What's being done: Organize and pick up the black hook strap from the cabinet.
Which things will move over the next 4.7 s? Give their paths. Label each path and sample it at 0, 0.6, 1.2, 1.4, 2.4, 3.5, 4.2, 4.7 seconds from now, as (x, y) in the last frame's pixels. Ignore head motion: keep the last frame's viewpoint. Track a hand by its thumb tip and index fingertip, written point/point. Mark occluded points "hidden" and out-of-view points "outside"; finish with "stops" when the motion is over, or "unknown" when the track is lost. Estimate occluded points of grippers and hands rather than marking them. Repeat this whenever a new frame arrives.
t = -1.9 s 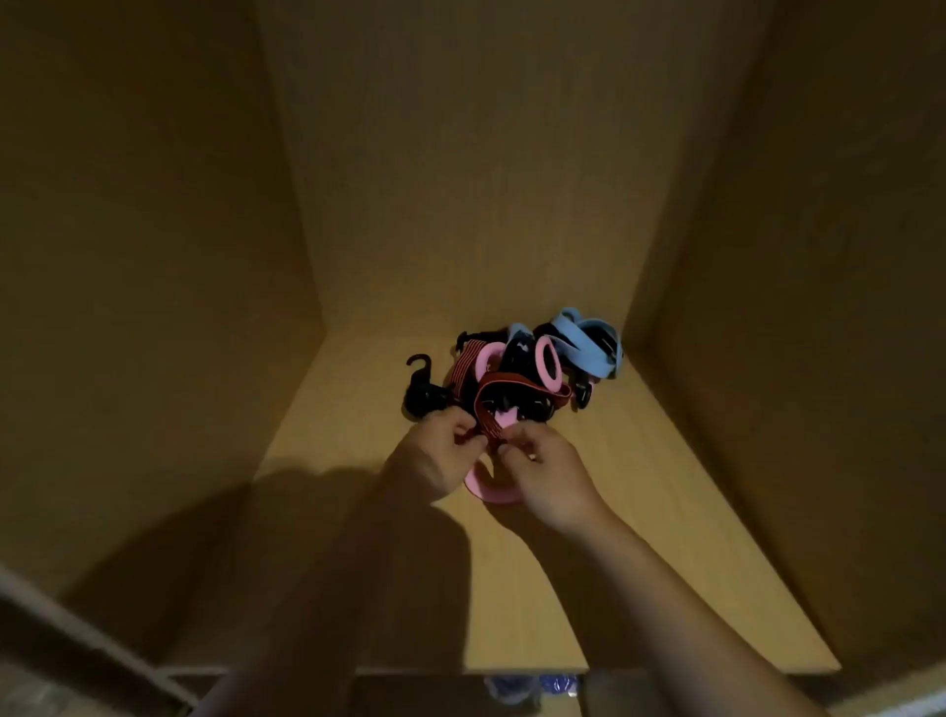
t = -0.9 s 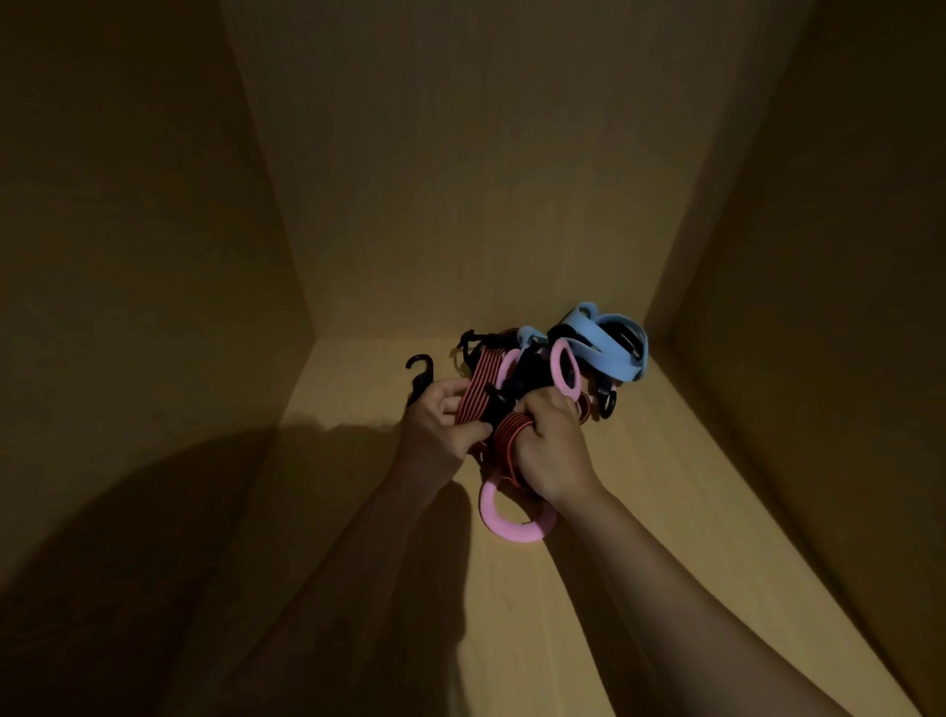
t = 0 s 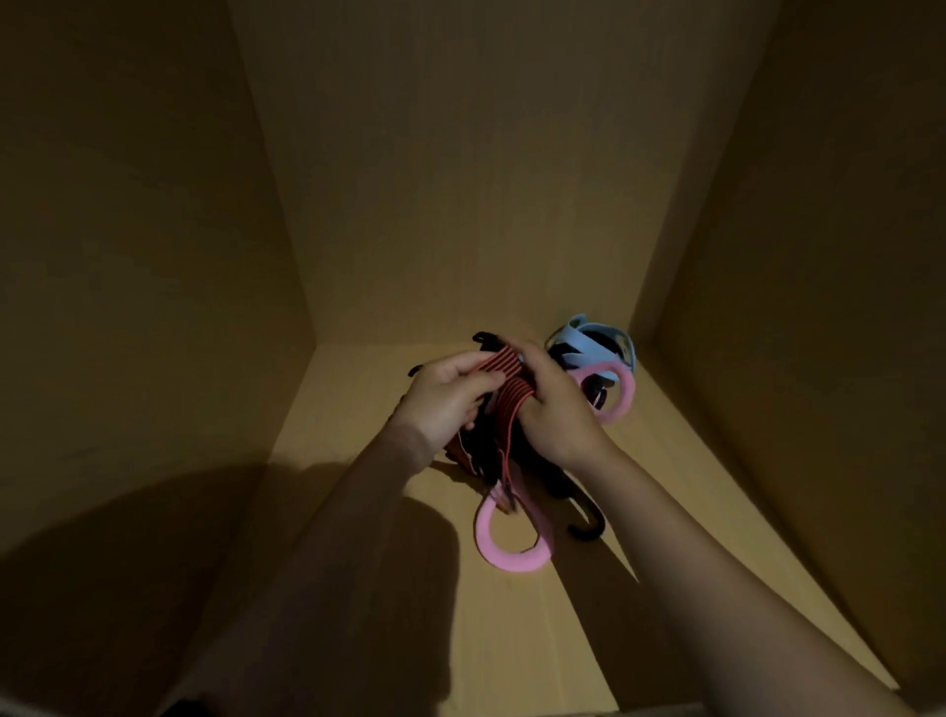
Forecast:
red striped bungee strap: (506, 387) (524, 355) (590, 441) (628, 438) (486, 386) (439, 396) stops
black hook straps bundle: (510, 451) (510, 451) (510, 451) (566, 440) (567, 446) (566, 400) (510, 443) (488, 447)
left hand: (498, 373)/(518, 357) (494, 367)/(493, 361) (487, 398)/(473, 348) (533, 439)/(532, 411) (574, 475)/(537, 436) (530, 436)/(536, 430) (486, 424)/(500, 416) (461, 427)/(421, 429)
right hand: (512, 380)/(492, 335) (564, 341)/(545, 344) (605, 439)/(589, 442) (638, 418)/(605, 407) (641, 421)/(628, 410) (531, 401)/(530, 372) (482, 467)/(490, 370) (489, 439)/(483, 434)

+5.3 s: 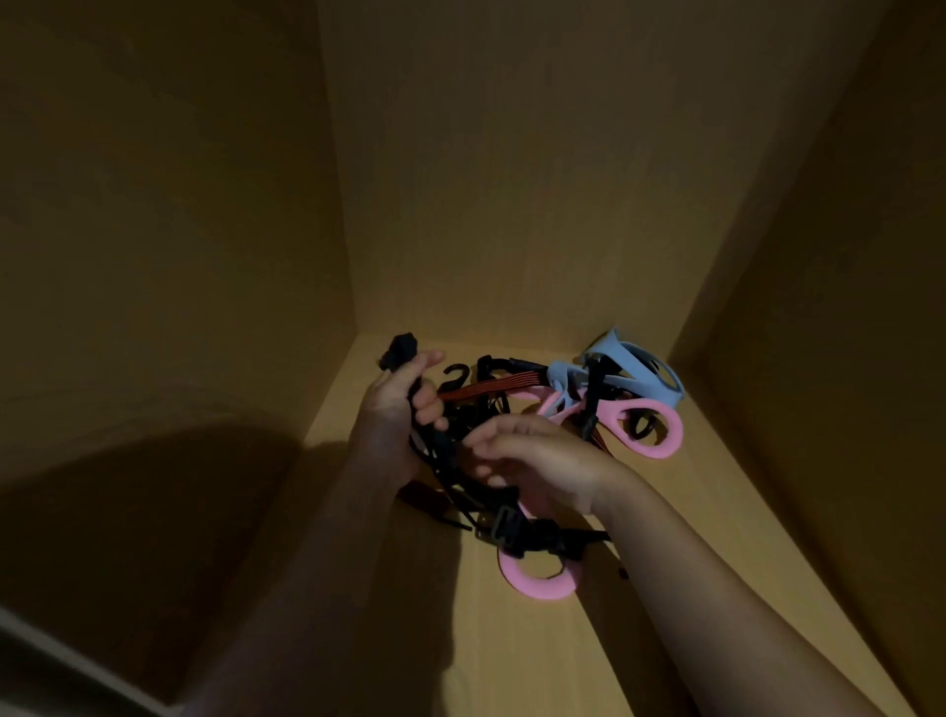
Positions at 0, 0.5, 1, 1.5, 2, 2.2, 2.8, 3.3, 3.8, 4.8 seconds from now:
black hook straps bundle: (466, 480) (463, 430) (460, 440) (467, 424) (528, 415) (521, 459) (533, 429) (519, 391) (494, 377) (504, 245)
left hand: (426, 355)/(444, 361) (440, 410)/(434, 417) (436, 410)/(436, 425) (445, 414)/(445, 431) (531, 373)/(539, 397) (573, 380)/(555, 410) (551, 384)/(567, 392) (532, 323)/(556, 315) (500, 331)/(516, 327) (478, 76)/(509, 75)
right hand: (472, 451)/(462, 450) (472, 360)/(477, 366) (486, 373)/(512, 365) (524, 331)/(509, 319) (583, 371)/(596, 381) (555, 418)/(587, 431) (592, 401)/(589, 378) (555, 368)/(529, 368) (549, 236)/(538, 254) (538, 151)/(530, 185)

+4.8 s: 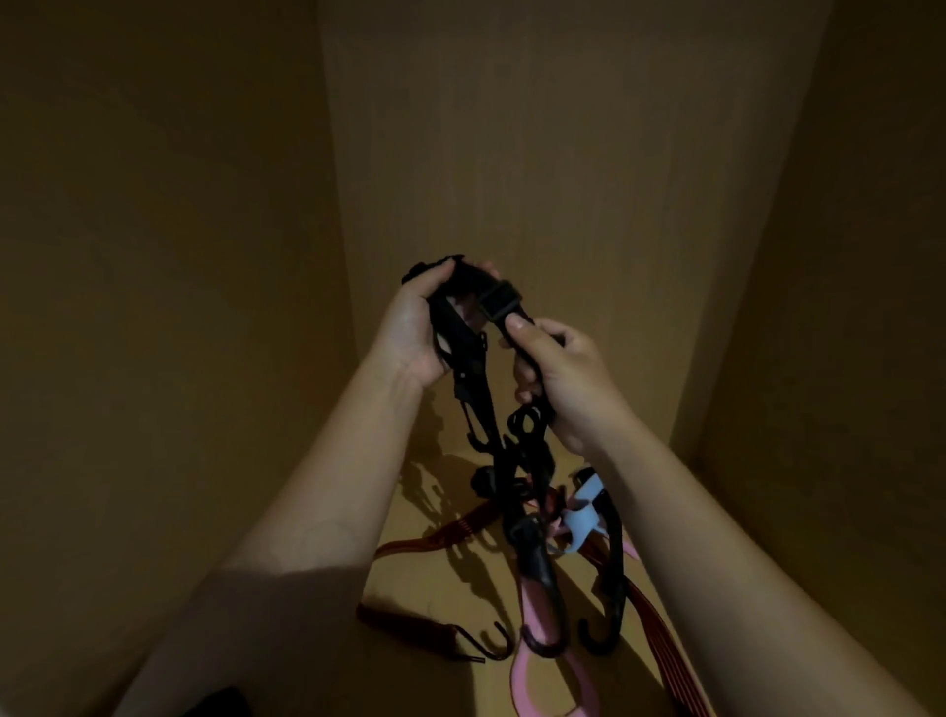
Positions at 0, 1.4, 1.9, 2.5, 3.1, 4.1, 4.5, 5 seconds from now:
black hook straps bundle: (488, 384) (482, 634) (487, 659) (532, 655) (528, 611) (544, 538) (518, 520) (496, 522)
blue rubber strap with loops: (584, 514) (584, 514) (584, 514) (584, 514) (591, 508) (611, 571) (557, 577) (615, 558)
left hand: (458, 260)/(482, 258) (533, 638)/(533, 655) unknown
right hand: (507, 315)/(503, 341) (502, 558)/(488, 555) (485, 633)/(482, 616) (597, 526)/(613, 518) (598, 442)/(598, 448) (606, 423)/(577, 428) (546, 523)/(525, 509) (576, 393)/(568, 423)

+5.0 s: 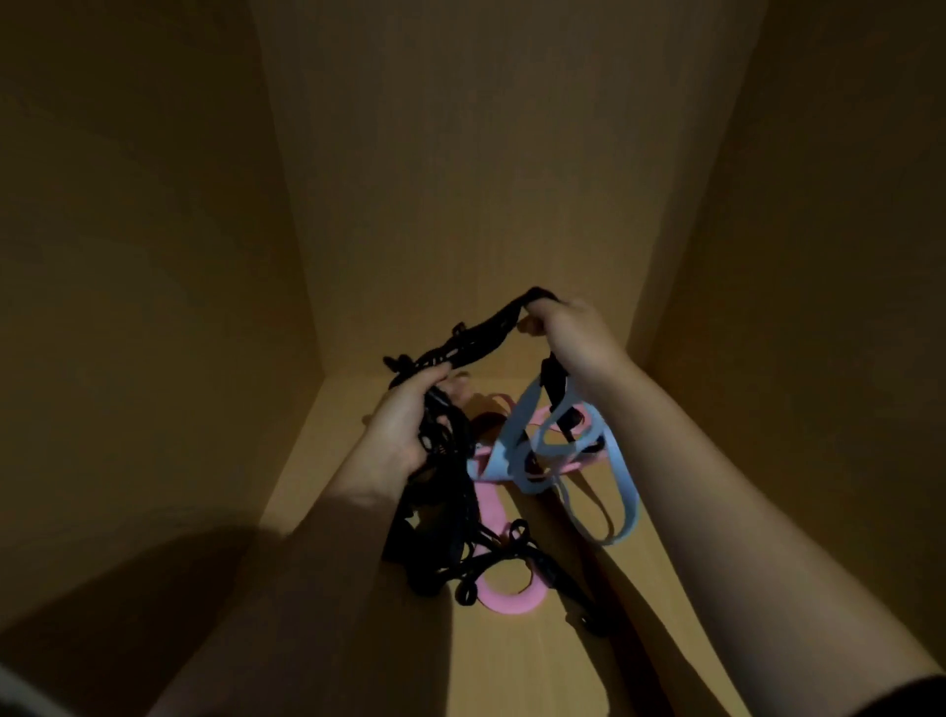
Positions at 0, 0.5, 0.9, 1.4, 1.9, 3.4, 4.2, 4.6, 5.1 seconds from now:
black hook straps bundle: (448, 429) (485, 437) (468, 389) (457, 414) (423, 441) (431, 483) (428, 520) (441, 520) (420, 498)
blue rubber strap with loops: (559, 451) (564, 467) (525, 463) (481, 519) stops
left hand: (456, 366)/(463, 368) (539, 393)/(518, 393) (484, 352)/(467, 343) (483, 421)/(476, 417) (453, 361)/(444, 361) (417, 391)/(444, 420) (481, 448)/(487, 466) (441, 386)/(464, 395) (421, 307)/(418, 342)
right hand: (526, 299)/(517, 330) (521, 303)/(523, 322) (527, 321)/(517, 324) (513, 292)/(487, 285) (500, 370)/(486, 370) (449, 398)/(446, 397) (461, 377)/(450, 405) (452, 404)/(433, 424) (413, 390)/(417, 423)

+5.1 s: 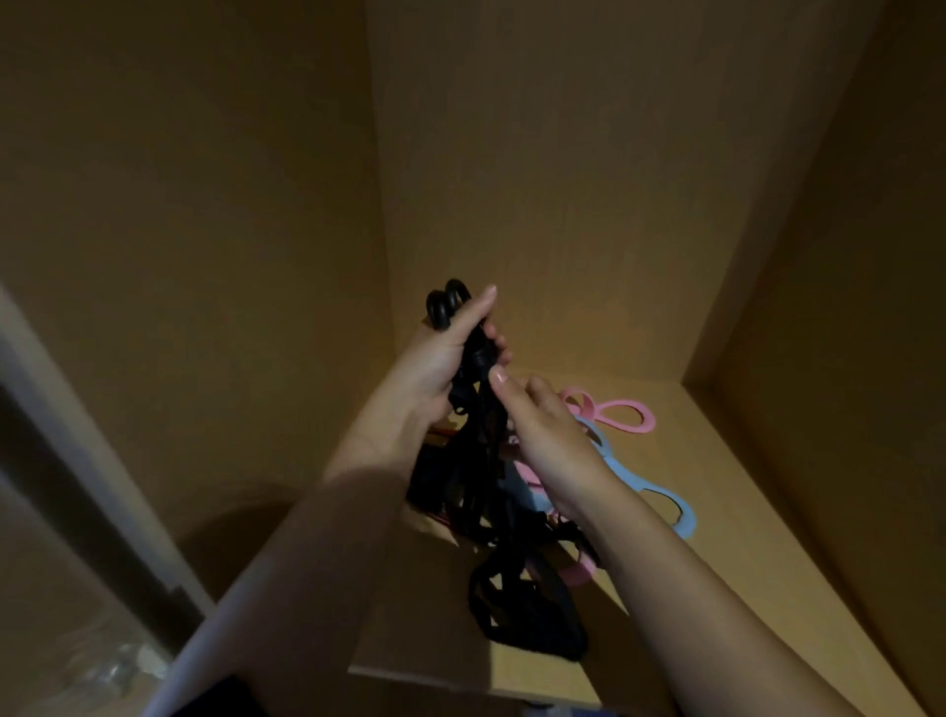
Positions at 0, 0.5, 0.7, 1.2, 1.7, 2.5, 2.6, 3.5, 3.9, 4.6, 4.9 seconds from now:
black hook straps bundle: (485, 466) (493, 356) (521, 269) (548, 362) (514, 444) (561, 430) (558, 428) (598, 371) (677, 354) (861, 516) (830, 539)
left hand: (500, 292)/(495, 323) outside/(482, 12) outside (575, 368)/(558, 358) (489, 262)/(459, 290) (508, 426)/(539, 405) (529, 469)/(552, 435) (529, 371)/(500, 382) (637, 373)/(638, 332) (874, 508)/(886, 491) (849, 501)/(841, 504)
right hand: (487, 367)/(486, 398) (425, 289)/(431, 214) (475, 159)/(464, 100) (501, 193)/(480, 183) (492, 335)/(497, 322) (517, 404)/(518, 392) (530, 398)/(530, 386) (586, 381)/(571, 364) (675, 342)/(653, 315) (825, 413)/(823, 410) (823, 455)/(839, 473)

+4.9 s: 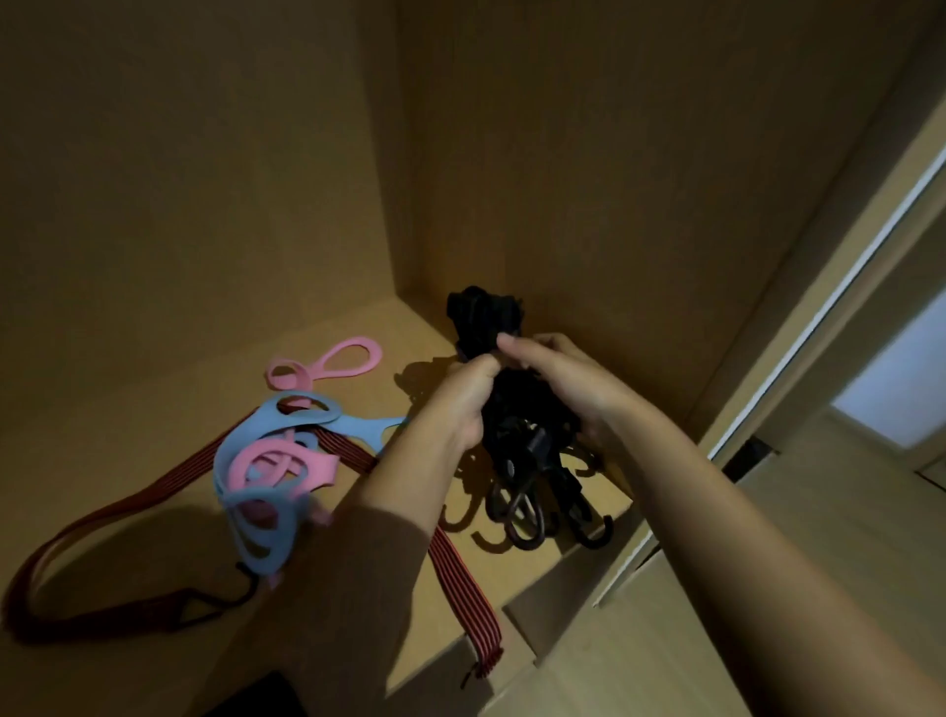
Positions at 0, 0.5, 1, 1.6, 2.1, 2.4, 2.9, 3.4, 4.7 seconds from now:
red striped bungee strap: (337, 444) (337, 444) (337, 444) (337, 444) (326, 446) (333, 442) (239, 341) (169, 228) (252, 261)
black hook straps bundle: (514, 414) (511, 398) (485, 390) (500, 424) stops
blue rubber strap with loops: (273, 444) (273, 444) (273, 444) (292, 427) (263, 442) (277, 431) (287, 420) (222, 502) (222, 502)
pink rubber strap with loops: (281, 469) (281, 469) (281, 469) (278, 481) (279, 489) (282, 480) (285, 492) (227, 532) (227, 532)
left hand: (527, 360)/(527, 361) (516, 360)/(495, 366) (455, 381)/(446, 371) (276, 468)/(208, 491) (234, 478)/(220, 477) (277, 486)/(228, 495) (269, 396)/(243, 373) (125, 254)/(166, 250) (194, 351)/(215, 369)
right hand: (489, 339)/(516, 338) (502, 421)/(532, 376) (455, 396)/(465, 358) (313, 504)/(303, 500) (330, 484)/(354, 449) (353, 444)/(360, 449) (248, 325)/(240, 351) (245, 254)/(226, 263) (225, 230)/(219, 253)

